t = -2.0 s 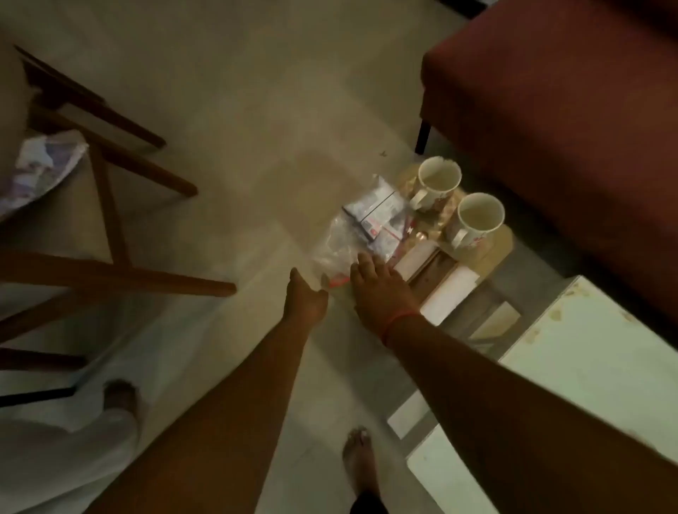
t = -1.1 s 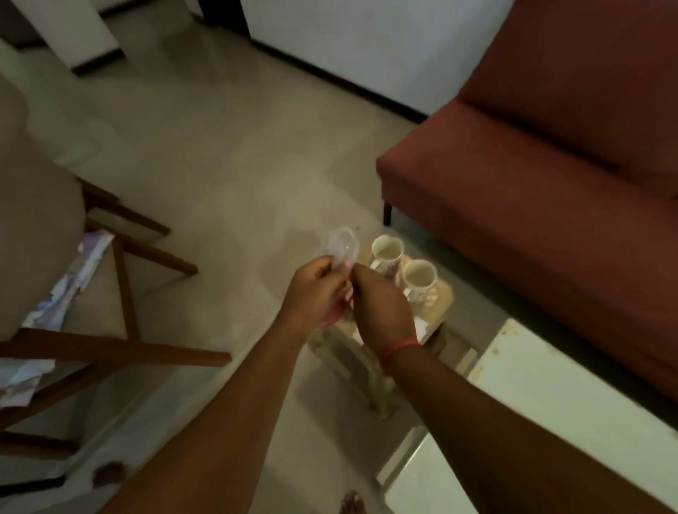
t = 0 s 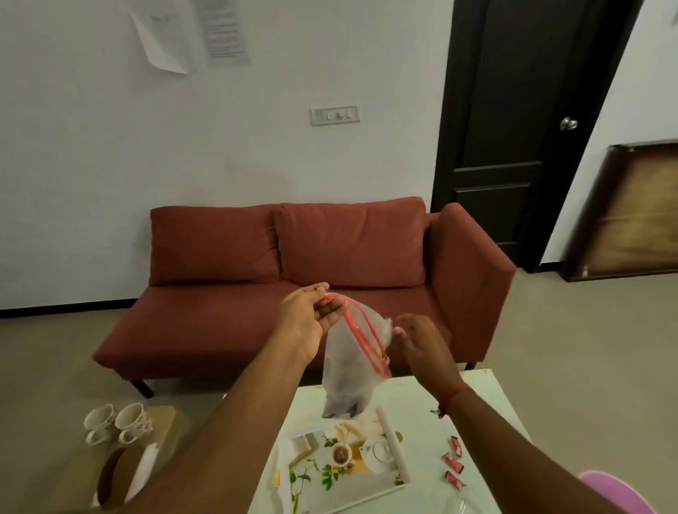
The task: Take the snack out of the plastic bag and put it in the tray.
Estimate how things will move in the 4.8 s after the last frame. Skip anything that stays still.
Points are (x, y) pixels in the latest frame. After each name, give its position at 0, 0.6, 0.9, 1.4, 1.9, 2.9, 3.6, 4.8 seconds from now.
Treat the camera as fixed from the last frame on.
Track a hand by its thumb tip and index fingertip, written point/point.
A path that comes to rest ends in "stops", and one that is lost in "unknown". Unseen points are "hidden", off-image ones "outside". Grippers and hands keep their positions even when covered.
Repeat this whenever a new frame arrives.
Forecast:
clear zip bag with red seal: (353, 355) (309, 369) (309, 378) (295, 351) (335, 323) (337, 351) (332, 356) (317, 371)
yellow and red snack packet: (345, 401) (319, 406) (341, 418) (315, 370) (366, 364) (350, 345) (339, 354) (318, 385)
left hand: (325, 294)/(331, 288) (247, 311)/(251, 309) (256, 297)/(257, 294) (323, 279)/(324, 278) (256, 291)/(255, 291) (336, 284)/(337, 296) (308, 292)/(312, 298) (307, 309)/(310, 316)
right hand: (397, 332)/(393, 326) (369, 335)/(369, 340) (335, 308)/(331, 315) (335, 280)/(328, 282) (388, 252)/(382, 255) (341, 256)/(334, 259) (317, 269)/(322, 260) (312, 353)/(308, 343)

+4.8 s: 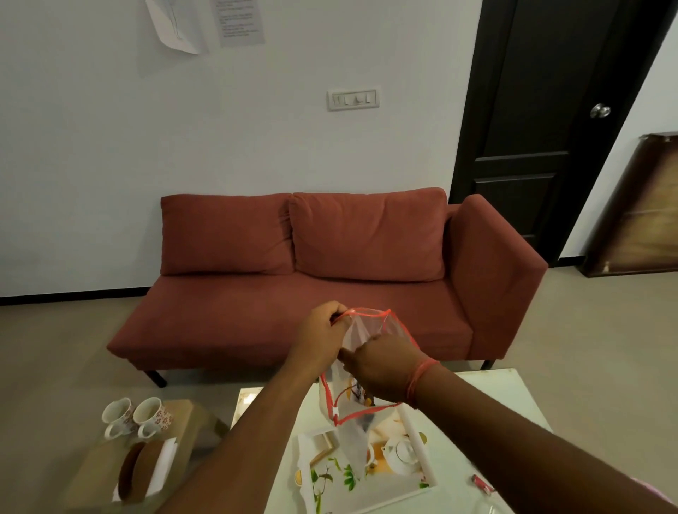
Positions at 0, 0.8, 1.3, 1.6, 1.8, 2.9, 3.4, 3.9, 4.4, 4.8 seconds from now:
clear zip bag with red seal: (358, 382) (419, 366) (392, 375) (387, 379) (345, 365) (347, 310) (344, 362) (342, 373) (341, 394) (343, 452)
yellow and red snack packet: (358, 396) hidden hidden hidden (356, 356) (369, 326) (359, 359) (361, 362) (406, 347) (395, 440)
dark salted peanuts packet: hidden hidden hidden hidden hidden hidden (366, 323) (366, 326) (437, 334) (416, 430)
left hand: (348, 315)/(351, 323) (414, 332)/(419, 328) (327, 308)/(323, 300) (306, 327)/(314, 341) (269, 333)/(277, 337) (392, 333)/(376, 335) (326, 314)/(334, 335) (332, 309)/(333, 341) (314, 364)/(316, 390) (321, 445)/(325, 460)

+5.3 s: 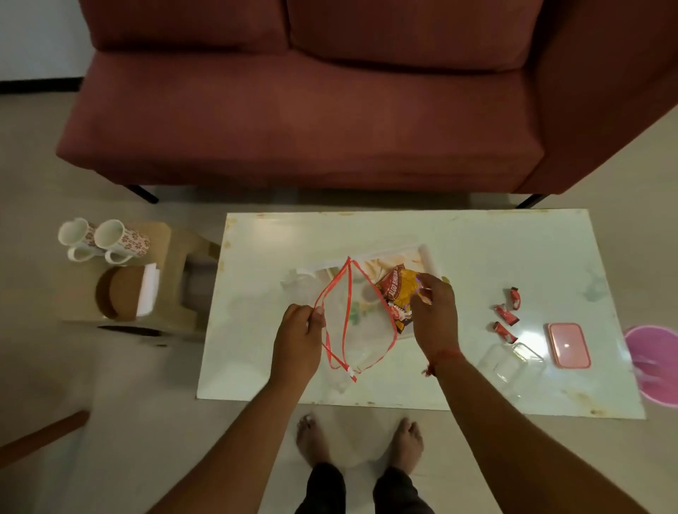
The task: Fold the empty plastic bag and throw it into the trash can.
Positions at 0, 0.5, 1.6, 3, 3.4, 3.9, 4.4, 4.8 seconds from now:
clear zip bag with red seal: (344, 318) (350, 254) (367, 248) (504, 96) (483, 114) (570, 133) (635, 177) (644, 254)
left hand: (315, 306)/(321, 322) (254, 235)/(272, 239) (234, 162)/(253, 161) unknown
right hand: (414, 297)/(414, 279) (456, 287)/(446, 288) (514, 255)/(590, 123) outside outside outside outside outside

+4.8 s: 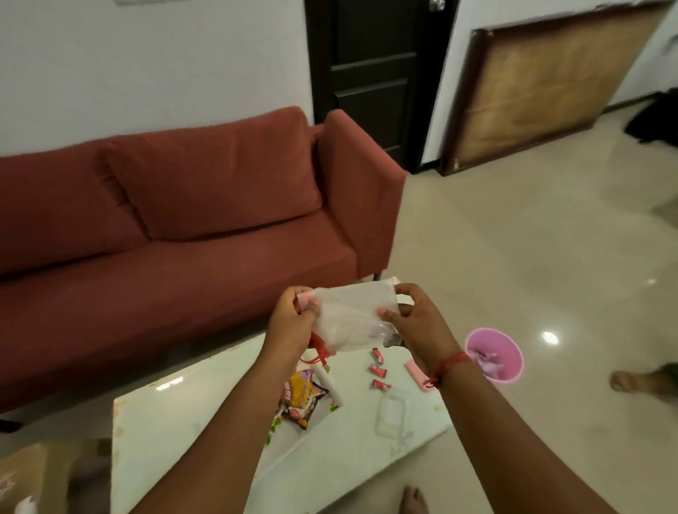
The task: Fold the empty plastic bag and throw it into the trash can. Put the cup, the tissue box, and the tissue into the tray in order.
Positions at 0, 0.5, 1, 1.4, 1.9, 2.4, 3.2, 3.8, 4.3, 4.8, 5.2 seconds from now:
clear zip bag with red seal: (353, 316) (495, 336) (505, 363) (493, 358) (489, 353) (489, 353) (489, 353) (489, 353) hidden hidden hidden
yellow and red snack packet: (300, 389) (300, 389) (300, 389) (300, 389) (300, 389) (296, 387) (293, 369) (306, 365) (299, 370) (298, 364) (303, 363)
left hand: (317, 298)/(315, 293) (473, 328)/(473, 316) (505, 349)/(499, 347) (492, 362)/(489, 355) (445, 341)/(439, 326) (274, 390)/(267, 378) (279, 368)/(287, 373) (282, 373)/(280, 359) (278, 374)/(271, 370) (297, 379)/(295, 376) (290, 386)/(287, 374)
right hand: (379, 312)/(384, 294) (535, 343)/(537, 330) (520, 363)/(522, 364) (497, 366)/(500, 352) (456, 337)/(458, 327) (315, 382)/(316, 370) (297, 375)/(300, 367) (308, 349)/(311, 351) (315, 348)/(318, 347) (309, 351)/(313, 352) (317, 350)/(322, 347)

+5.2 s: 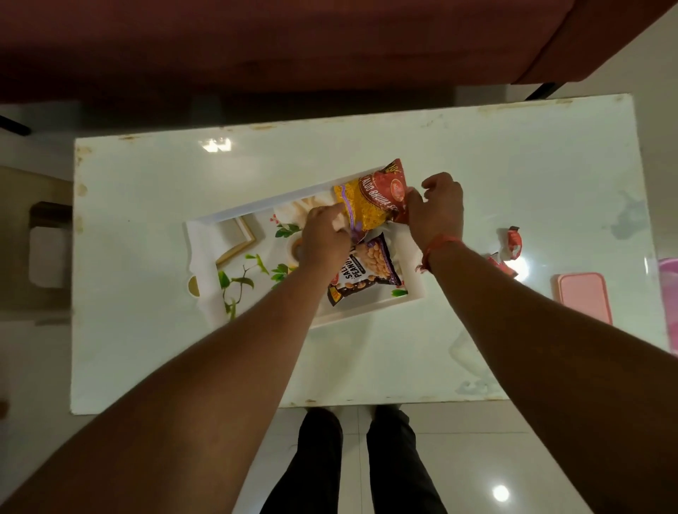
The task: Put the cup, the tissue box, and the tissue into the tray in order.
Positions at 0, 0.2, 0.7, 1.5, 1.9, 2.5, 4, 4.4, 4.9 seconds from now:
dark salted peanuts packet: (364, 270) (357, 269) (373, 275) (379, 260) (377, 268) (396, 261) stops
white patterned mug: hidden hidden hidden hidden hidden outside outside (235, 171) (289, 210)
white patterned mug: hidden hidden hidden hidden hidden outside outside (267, 255) (286, 282)
left hand: (340, 232)/(341, 208) (307, 254)/(312, 258) (353, 262)/(370, 245) (360, 262)/(356, 260) (316, 271)/(301, 255) outside outside (249, 198)/(274, 164) (290, 240)/(315, 207)
right hand: (411, 189)/(422, 186) (394, 238)/(398, 243) (369, 274)/(373, 231) (397, 251)/(417, 249) (386, 250)/(410, 243) (8, 273)/(54, 225) (40, 192)/(22, 127) (273, 272)/(280, 230) (286, 306)/(291, 253)

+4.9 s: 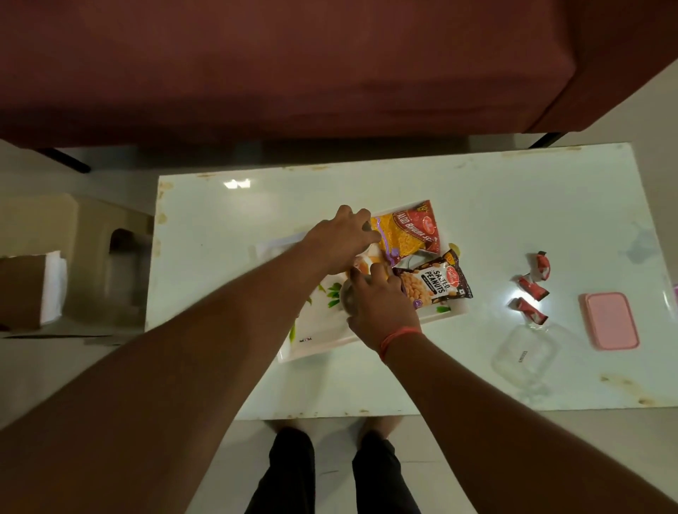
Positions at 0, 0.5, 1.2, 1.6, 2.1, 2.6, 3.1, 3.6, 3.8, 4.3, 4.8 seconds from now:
white patterned mug: (354, 296) (352, 296) (357, 296) (360, 297) (360, 297) (367, 298) stops
brown wooden tissue holder: (21, 291) (21, 291) (21, 291) (21, 291) (21, 291) (21, 291) (21, 291) (18, 292) (23, 292) (118, 264) (297, 283)
left hand: (354, 261)/(375, 233) (354, 259)/(377, 230) (336, 259)/(340, 196) (314, 256)/(320, 245) (303, 268)/(307, 269) (336, 285)/(344, 297) (176, 269)/(196, 291) outside outside (36, 244)/(76, 248) (264, 267)/(287, 268)
right hand: (353, 317)/(356, 272) (347, 320)/(355, 270) (345, 295)/(369, 250) (351, 260)/(347, 206) (362, 257)/(378, 243) (372, 292)/(369, 284) (219, 275)/(227, 262) outside outside (78, 256)/(75, 257) (277, 292)/(276, 283)

